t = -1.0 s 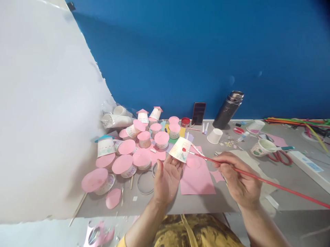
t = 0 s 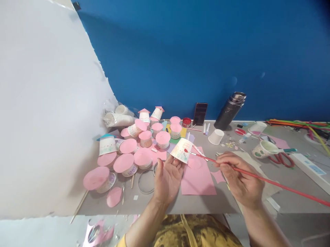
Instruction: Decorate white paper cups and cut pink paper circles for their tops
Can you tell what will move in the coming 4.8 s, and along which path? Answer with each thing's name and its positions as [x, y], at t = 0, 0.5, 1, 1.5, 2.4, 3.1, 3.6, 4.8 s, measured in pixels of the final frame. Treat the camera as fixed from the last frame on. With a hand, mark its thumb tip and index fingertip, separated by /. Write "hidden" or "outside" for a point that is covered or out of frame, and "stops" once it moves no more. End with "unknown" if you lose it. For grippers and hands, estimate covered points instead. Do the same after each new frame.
decorated white paper cup: [183, 150] [182, 151] [182, 151] [182, 151] [165, 154] [174, 154] [188, 165] [221, 170]
long red paintbrush: [249, 174] [251, 176] [255, 175] [256, 173] [198, 105] [192, 102] stops
left hand: [159, 154]/[178, 146] [159, 153]/[176, 146] [160, 153]/[175, 147] [159, 154]/[176, 148] [148, 154]/[160, 146] [157, 152]/[170, 147] [174, 168]/[177, 169] [203, 167]/[201, 154]
right hand: [220, 164]/[215, 165] [221, 166]/[216, 167] [223, 164]/[218, 166] [226, 165]/[222, 166] [194, 107]/[195, 110] [184, 132]/[182, 130] [197, 170]/[189, 153] [228, 173]/[225, 159]

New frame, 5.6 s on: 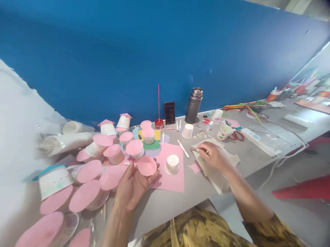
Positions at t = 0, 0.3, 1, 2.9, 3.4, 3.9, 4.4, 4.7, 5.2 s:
shallow pink paper cone: [147, 166] [141, 178] [126, 201] hidden [145, 189] [161, 198] [166, 198] [161, 194] [157, 188]
white glue stick: [210, 126] [210, 126] [210, 126] hidden [193, 146] [171, 170] [167, 170] [173, 165] [167, 187]
left hand: [137, 160]/[145, 153] [129, 173]/[135, 160] [121, 192]/[128, 179] unknown
right hand: [197, 152]/[195, 152] [232, 142]/[230, 144] [187, 147]/[188, 150] [202, 117]/[205, 115] [193, 146]/[194, 136] [171, 172]/[169, 156] [165, 176]/[164, 162] [172, 169]/[166, 164] [163, 189]/[162, 186]

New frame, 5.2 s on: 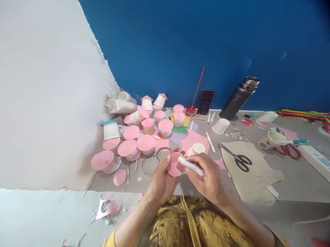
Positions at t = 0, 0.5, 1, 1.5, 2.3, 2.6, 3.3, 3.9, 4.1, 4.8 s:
white glue stick: [191, 166] [186, 163] [180, 164] [179, 167] [178, 164] [178, 164] [183, 164] [181, 164] stops
left hand: [170, 154]/[177, 150] [164, 158]/[181, 149] [163, 158]/[180, 150] [170, 153]/[180, 153] [158, 154]/[177, 149] [158, 155]/[174, 147] [169, 163]/[168, 171] [170, 158]/[170, 156] [171, 159]/[172, 166] [168, 153]/[175, 156]
right hand: [188, 166]/[187, 162] [182, 163]/[180, 159] [182, 165]/[176, 163] [183, 167]/[175, 172] [178, 165]/[174, 161] [176, 165]/[173, 161] [180, 163]/[178, 160] [179, 163]/[177, 161] [178, 164]/[176, 161] [178, 167]/[175, 164]

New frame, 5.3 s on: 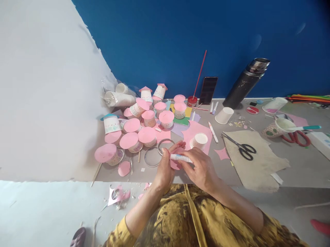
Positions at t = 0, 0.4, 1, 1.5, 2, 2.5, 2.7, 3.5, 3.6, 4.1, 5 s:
shallow pink paper cone: [176, 161] [175, 159] [176, 159] [176, 156] [176, 157] [176, 161] [176, 160] [178, 159] [184, 158] [196, 159] [196, 159]
white glue stick: [181, 158] [182, 157] [185, 155] [182, 156] [192, 151] [183, 157] [184, 155] [220, 143] [227, 141] [227, 139] [211, 137]
left hand: [163, 146]/[182, 144] [162, 147]/[173, 148] [168, 153]/[168, 159] [173, 155]/[168, 143] [169, 153]/[165, 140] [173, 152]/[173, 149] [171, 151]/[171, 150] [177, 148]/[176, 146] [181, 148]/[182, 147] [200, 147]/[196, 134] [189, 152]/[197, 141]
right hand: [179, 158]/[175, 156] [178, 156]/[177, 154] [181, 156]/[181, 153] [179, 157]/[178, 153] [188, 151]/[188, 150] [181, 157]/[178, 153] [181, 155]/[180, 152] [216, 142]/[218, 141] [223, 140]/[226, 139] [225, 137]/[225, 138] [207, 137]/[208, 139]

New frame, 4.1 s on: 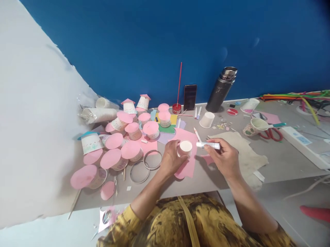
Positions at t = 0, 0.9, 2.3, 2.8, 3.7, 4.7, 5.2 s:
decorated white paper cup: [184, 149] [178, 157] [179, 166] [179, 163] [161, 157] [157, 159] [153, 159]
white glue stick: [208, 145] [186, 149] [185, 158] [197, 153] [199, 146] [193, 145] [188, 147]
left hand: [186, 155]/[181, 142] [175, 162]/[181, 151] [184, 172]/[181, 162] [186, 171]/[180, 156] [155, 149]/[166, 146] [145, 155]/[159, 144] [159, 163]/[151, 149]
right hand: [206, 145]/[207, 144] [189, 147]/[189, 149] [187, 155]/[189, 156] [194, 150]/[197, 151] [197, 146]/[199, 145] [196, 146]/[193, 143] [183, 168]/[186, 163]

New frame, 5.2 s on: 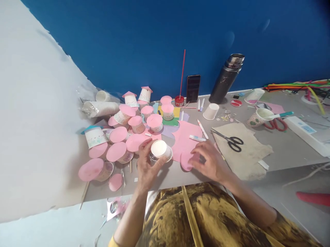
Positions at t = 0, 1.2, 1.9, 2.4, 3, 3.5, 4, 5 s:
decorated white paper cup: [160, 151] [183, 157] [183, 157] [183, 157] [183, 157] [183, 157] [184, 154] [184, 143]
shallow pink paper cone: [187, 161] [184, 148] [186, 148] [183, 149] [184, 149] [188, 148] [187, 147] [182, 150]
left hand: [165, 155]/[157, 141] [173, 147]/[174, 146] [186, 156]/[178, 138] [186, 160]/[180, 142] [186, 160]/[180, 141] [189, 155]/[185, 140] [186, 153]/[183, 141] [166, 144]/[168, 144]
right hand: [189, 160]/[191, 154] [193, 143]/[198, 148] [193, 148]/[192, 134] [186, 151]/[183, 136] [188, 150]/[185, 136] [199, 150]/[194, 139] [188, 155]/[189, 143] [184, 153]/[184, 139]

